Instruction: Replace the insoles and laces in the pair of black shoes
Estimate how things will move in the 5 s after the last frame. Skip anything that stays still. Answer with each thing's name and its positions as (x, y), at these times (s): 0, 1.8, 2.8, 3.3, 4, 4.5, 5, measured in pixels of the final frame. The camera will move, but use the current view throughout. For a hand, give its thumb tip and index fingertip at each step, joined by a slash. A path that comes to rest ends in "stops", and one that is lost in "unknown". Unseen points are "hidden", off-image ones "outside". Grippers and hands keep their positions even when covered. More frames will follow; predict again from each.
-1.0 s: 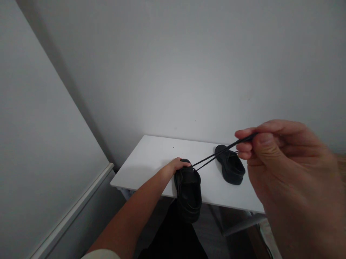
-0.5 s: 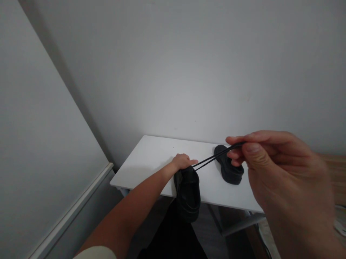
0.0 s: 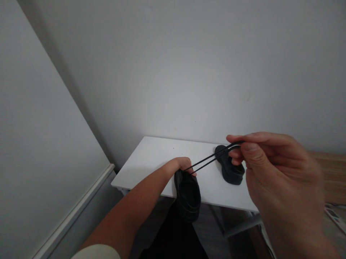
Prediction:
black shoelace: (209, 159) (207, 151) (196, 162) (192, 170) (187, 172) stops
left hand: (196, 176)/(192, 173) (189, 186)/(183, 164) (185, 134)/(187, 135) (162, 163)/(165, 162) (176, 174)/(179, 174) (179, 174)/(181, 172) (185, 180)/(184, 173)
right hand: (242, 144)/(242, 139) (237, 127)/(232, 120) (249, 118)/(247, 118) (218, 161)/(219, 157) (198, 173)/(196, 174) (196, 170)/(193, 171) (196, 173)/(193, 174)

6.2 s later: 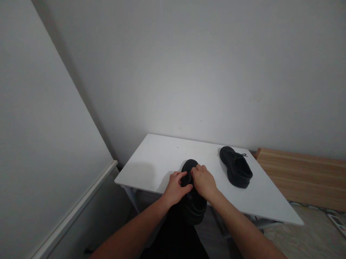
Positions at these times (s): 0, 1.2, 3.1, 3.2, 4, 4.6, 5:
black shoelace: (191, 173) (211, 170) (216, 189) (219, 190) (213, 154) (213, 147) (210, 151)
left hand: (189, 184)/(187, 173) (202, 166)/(198, 167) unknown
right hand: (195, 174)/(193, 175) (221, 156)/(217, 159) (241, 174)/(237, 181) (247, 176)/(243, 182) (229, 130)/(230, 130) (226, 131)/(225, 129) (225, 133)/(223, 132)

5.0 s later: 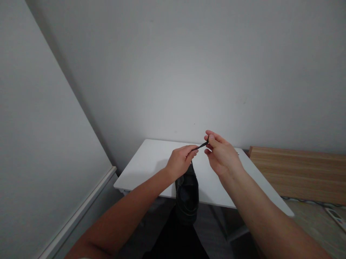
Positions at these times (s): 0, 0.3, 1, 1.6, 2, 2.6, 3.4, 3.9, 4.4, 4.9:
black shoelace: (197, 149) (194, 161) (195, 173) (197, 177) (191, 177) (189, 176) (188, 177) (192, 177) (190, 178) (188, 178)
left hand: (196, 151)/(200, 148) (183, 145)/(186, 143) (174, 182)/(177, 181) (177, 178)/(179, 177) (177, 178)/(180, 177) (177, 179)/(178, 178) (181, 179)/(182, 180) (185, 184)/(183, 180) (180, 186)/(181, 180) (178, 184)/(179, 180)
right hand: (208, 133)/(207, 132) (212, 136)/(213, 135) (228, 158)/(231, 160) (214, 171)/(213, 169) (204, 180)/(201, 180) (201, 180)/(196, 179) (201, 179)/(196, 179) (202, 180)/(197, 181) (201, 183)/(196, 183) (200, 183)/(195, 182)

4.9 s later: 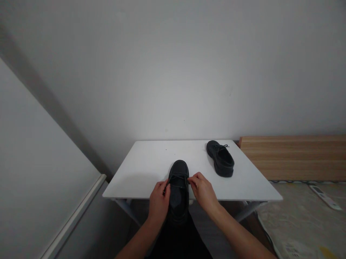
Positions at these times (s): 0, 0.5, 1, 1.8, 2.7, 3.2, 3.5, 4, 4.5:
black leather shoe: (178, 191) (179, 191) (177, 194) (176, 193) (178, 200) (179, 195) (179, 193) (175, 189) (175, 189)
black shoelace: (180, 178) (179, 176) (177, 176) (180, 174) (166, 160) (185, 164) (188, 164) (179, 172) (184, 169)
left hand: (169, 185)/(171, 180) (169, 185)/(172, 180) (171, 187)/(172, 180) (170, 194)/(161, 174) (182, 175)/(181, 169) (179, 173)/(182, 168) (181, 170)/(184, 170) (180, 165)/(180, 169) (178, 167)/(180, 169)
right hand: (192, 181)/(187, 181) (191, 180)/(186, 178) (184, 179)/(182, 180) (178, 163)/(181, 170) (169, 156)/(172, 161) (199, 153)/(201, 154) (205, 155)/(206, 158) (191, 177)/(192, 179) (189, 173)/(185, 165)

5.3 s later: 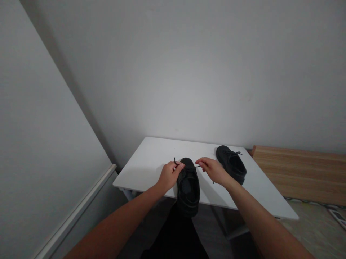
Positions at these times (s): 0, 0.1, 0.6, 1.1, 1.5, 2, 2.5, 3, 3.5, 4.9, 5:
black shoelace: (190, 168) (189, 171) (190, 172) (190, 171) (189, 172) (194, 175) (192, 171) (192, 171) (190, 171) stops
left hand: (181, 165)/(184, 166) (177, 167)/(179, 170) (178, 172)/(178, 164) (180, 168)/(184, 168) (172, 175)/(178, 179) (185, 165)/(187, 166) (192, 173)/(190, 175) (191, 173)/(190, 174) (184, 169)/(185, 171) (177, 168)/(180, 168) (180, 171)/(183, 169)
right hand: (200, 163)/(196, 165) (203, 167)/(201, 170) (198, 169)/(197, 171) (197, 163)/(200, 168) (203, 170)/(204, 173) (202, 184)/(202, 185) (193, 169)/(191, 168) (194, 171)/(192, 171) (194, 170)/(194, 172) (197, 175)/(196, 175) (195, 175)/(194, 174)

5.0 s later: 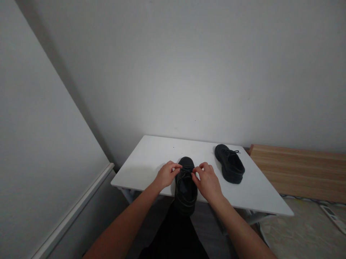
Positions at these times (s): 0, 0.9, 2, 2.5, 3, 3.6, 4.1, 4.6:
black leather shoe: (186, 186) (186, 186) (214, 164) (214, 165) (214, 166) (213, 165) (215, 165) (234, 159)
black leather shoe: (230, 164) (230, 164) (230, 164) (235, 156) (236, 159) (235, 159) (238, 159) (255, 155)
black shoelace: (187, 170) (186, 171) (217, 156) stops
left hand: (179, 169)/(182, 168) (180, 172)/(187, 168) (170, 177)/(169, 169) (170, 178)/(170, 172) (171, 178)/(172, 174) stops
right hand: (194, 173)/(193, 173) (193, 168)/(193, 167) (222, 180)/(223, 172) (222, 183)/(222, 171) (228, 181)/(227, 170) (225, 177)/(226, 172) (225, 175)/(230, 173) (243, 167)/(247, 167)

